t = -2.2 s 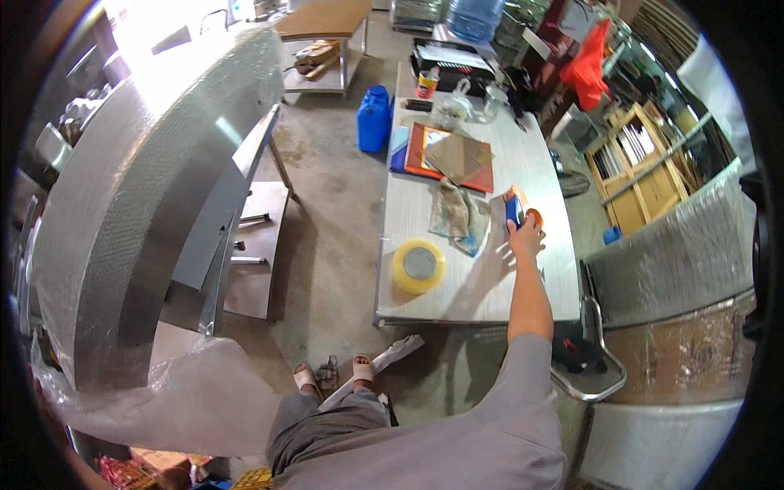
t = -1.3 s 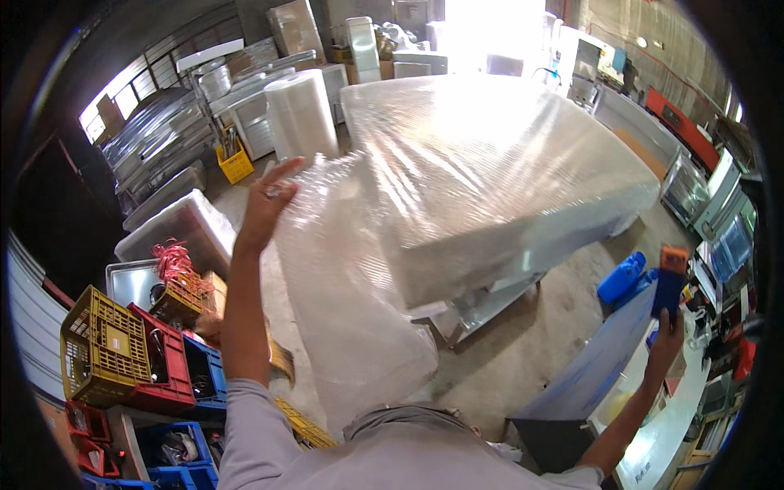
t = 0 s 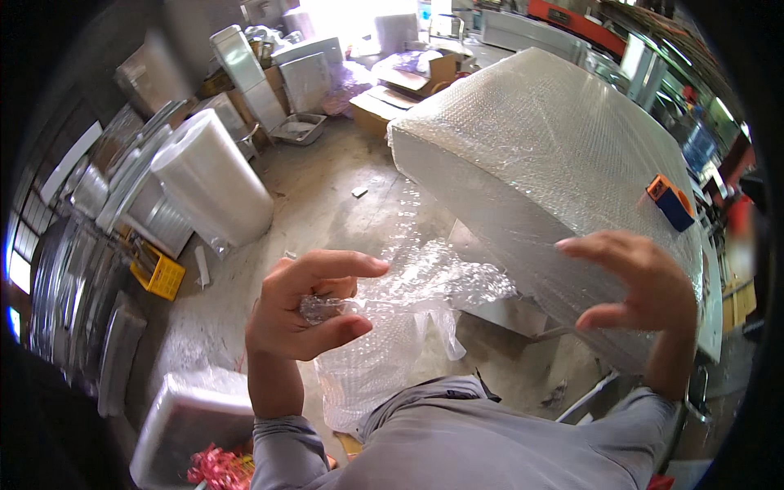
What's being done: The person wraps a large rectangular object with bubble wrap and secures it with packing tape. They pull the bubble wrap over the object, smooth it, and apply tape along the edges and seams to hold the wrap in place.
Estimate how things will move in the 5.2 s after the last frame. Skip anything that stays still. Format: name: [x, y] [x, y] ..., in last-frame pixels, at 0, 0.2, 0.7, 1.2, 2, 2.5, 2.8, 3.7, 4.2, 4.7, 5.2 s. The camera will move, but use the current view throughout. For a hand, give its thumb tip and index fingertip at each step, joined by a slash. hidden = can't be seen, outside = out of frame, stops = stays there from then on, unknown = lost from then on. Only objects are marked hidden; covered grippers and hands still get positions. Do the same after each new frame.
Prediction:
loose bubble wrap sheet: [392, 318] [337, 285] [331, 229] [364, 170] [361, 150] [364, 158] [369, 159] [365, 151] [364, 158] [345, 164] [345, 208]
left hand: [373, 333]/[372, 258] [320, 304]/[329, 238] [320, 215]/[324, 177] [345, 158]/[348, 147] [391, 148]/[401, 154] [397, 146]/[405, 152] [396, 150]/[403, 153] [388, 135]/[401, 141] [397, 156]/[411, 160] [383, 188]/[397, 197] [396, 248]/[388, 266]
right hand: [578, 326]/[568, 237] [422, 329]/[419, 180] [383, 216]/[388, 207] [439, 165]/[443, 160] [402, 139]/[408, 129] [411, 161]/[418, 160] [417, 147]/[426, 154] [402, 149]/[412, 148] [362, 149]/[374, 148] [289, 138]/[291, 143] [281, 154]/[283, 159]

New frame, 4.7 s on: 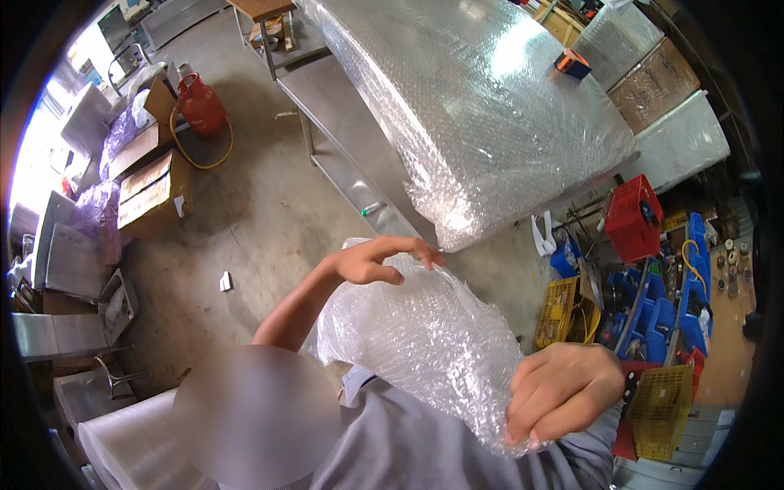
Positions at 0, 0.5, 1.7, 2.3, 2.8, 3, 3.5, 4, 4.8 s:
loose bubble wrap sheet: [423, 337] [424, 351] [555, 270] [509, 271] [459, 279] [441, 283] [436, 275] [461, 274] [441, 280]
left hand: [402, 285]/[434, 275] [429, 300]/[431, 316] [429, 288]/[416, 278] [357, 242]/[351, 248] [361, 267]/[342, 251] [353, 258]/[336, 240] [334, 245]/[328, 236] [371, 272]/[385, 254] [372, 217]/[364, 204]
right hand: [551, 435]/[532, 434] [555, 442]/[544, 440] [710, 194]/[706, 184] [647, 205]/[644, 200] [592, 216]/[587, 213] [582, 216]/[578, 213] [570, 212]/[568, 208] [564, 203]/[563, 200] [536, 192]/[542, 190]

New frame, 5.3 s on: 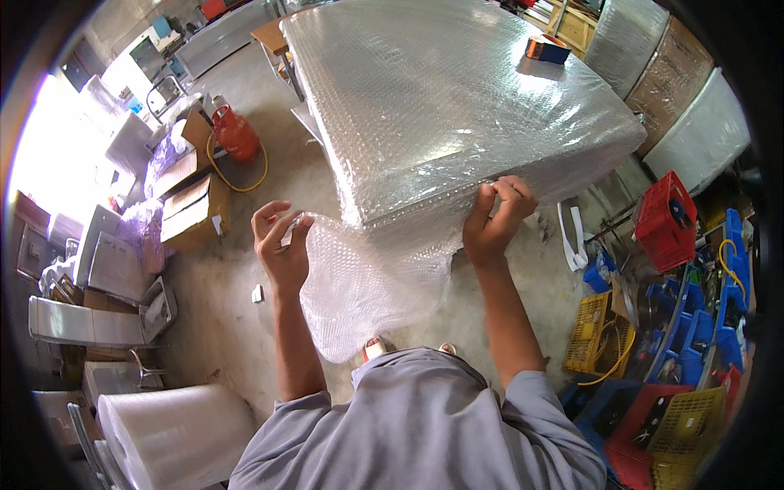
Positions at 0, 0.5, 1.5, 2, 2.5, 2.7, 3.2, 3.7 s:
orange and blue tape dispenser: [548, 50] [548, 50] [548, 50] [548, 50] [548, 50] [533, 47] [545, 53] [521, 162]
loose bubble wrap sheet: [374, 276] [379, 268] [403, 275] [437, 276] [454, 274] [450, 280] [453, 279] [440, 280]
left hand: [311, 220]/[303, 212] [326, 215]/[316, 205] [338, 220]/[306, 186] [427, 214]/[359, 158] [426, 209]/[358, 158] [419, 216]/[355, 166] [423, 213]/[355, 169] [434, 206]/[360, 164]
right hand: [484, 187]/[491, 185] [488, 190]/[499, 190] [470, 186]/[480, 188] [461, 186]/[475, 179] [553, 63]/[554, 55] [553, 54]/[555, 34] [545, 63]/[551, 49] [542, 189]/[548, 141]

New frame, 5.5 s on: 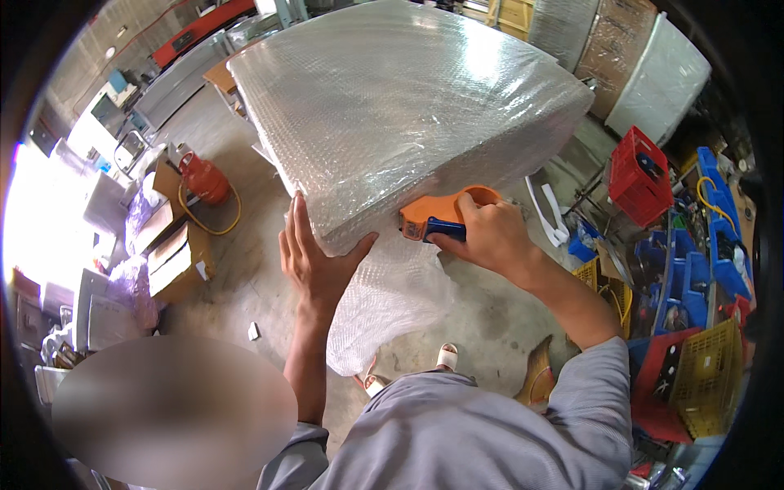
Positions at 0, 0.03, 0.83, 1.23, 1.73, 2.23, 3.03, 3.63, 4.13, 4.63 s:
orange and blue tape dispenser: [443, 216] [445, 214] [509, 182] [509, 221] [422, 221] [425, 205] [418, 145] [398, 117] [324, 117] [328, 101]
loose bubble wrap sheet: [386, 294] [385, 293] [377, 289] [373, 297] [351, 309] [341, 298] [343, 289] [346, 291] [337, 294] [353, 305]
left hand: [372, 233]/[309, 189] [370, 233]/[312, 190] [372, 224]/[330, 191] [370, 223]/[331, 189] [368, 218]/[332, 186] [387, 232]/[330, 192] [384, 230]/[338, 198] stops
right hand: [437, 242]/[466, 213] [437, 240]/[466, 211] [499, 191]/[530, 188] [502, 221]/[513, 231] [439, 239]/[436, 227] [435, 227]/[440, 201] [442, 153]/[438, 108] [414, 123]/[429, 86] [329, 137]/[341, 104] [326, 119]/[340, 89]

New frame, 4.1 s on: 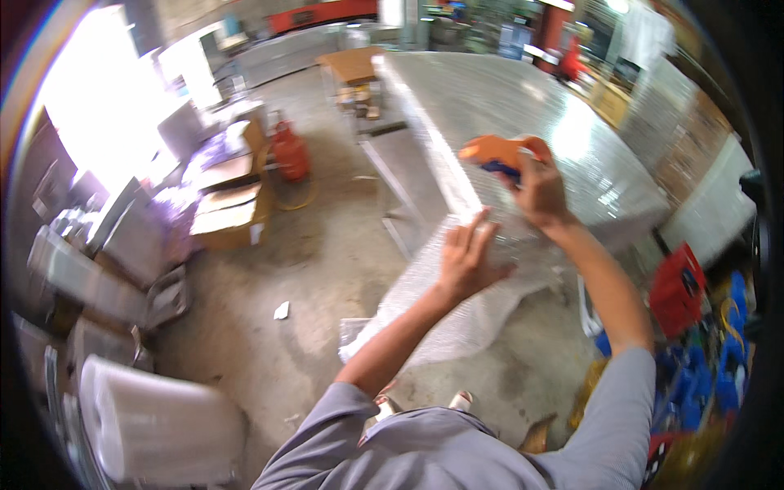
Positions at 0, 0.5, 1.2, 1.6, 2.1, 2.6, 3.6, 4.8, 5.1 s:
orange and blue tape dispenser: [502, 157] [506, 147] [558, 270] [563, 263] [591, 261] [577, 273] [579, 275] [620, 199] [558, 166]
loose bubble wrap sheet: [447, 306] [455, 316] [460, 320] [456, 316] [454, 312] [453, 317] [470, 317] [434, 310] [434, 310]
left hand: [506, 267]/[492, 223] [506, 266]/[490, 220] [491, 261]/[476, 220] [497, 267]/[484, 222] [498, 265]/[484, 221] [500, 267]/[487, 222] [490, 260]/[482, 219] [443, 270]/[456, 234] [424, 252]/[447, 224]
right hand: [500, 174]/[519, 153] [498, 158]/[514, 140] [536, 289]/[557, 269] [553, 278]/[573, 259] [585, 269]/[598, 268] [572, 272]/[579, 284] [562, 276]/[568, 296] [614, 226]/[626, 238] [555, 186]/[576, 182]

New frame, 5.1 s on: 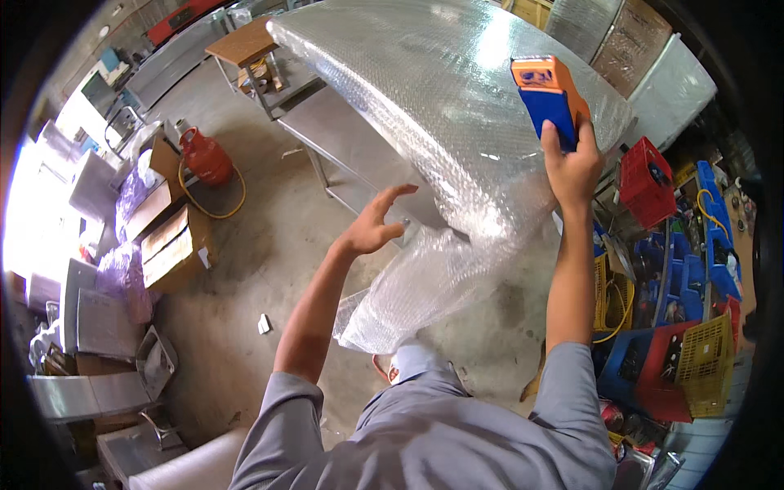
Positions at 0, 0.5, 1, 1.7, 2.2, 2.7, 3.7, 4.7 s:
orange and blue tape dispenser: [551, 100] [558, 119] [636, 256] [399, 168] [385, 150] stops
loose bubble wrap sheet: [423, 279] [446, 296] [439, 303] [394, 299] [375, 280] [397, 286] [265, 289] [238, 170]
left hand: [397, 230]/[413, 187] [441, 262]/[472, 254] [414, 291]/[432, 291] [354, 335]/[379, 320] [345, 315]/[362, 304] [321, 359]/[351, 344] [208, 204]/[216, 191] [186, 128]/[183, 120]
right hand: [544, 122]/[566, 114] [559, 149]/[580, 136] [615, 277]/[644, 290] [402, 186]/[415, 181] [365, 191]/[380, 194] [339, 292]/[361, 306] [218, 304]/[207, 287] [389, 171]/[407, 168]

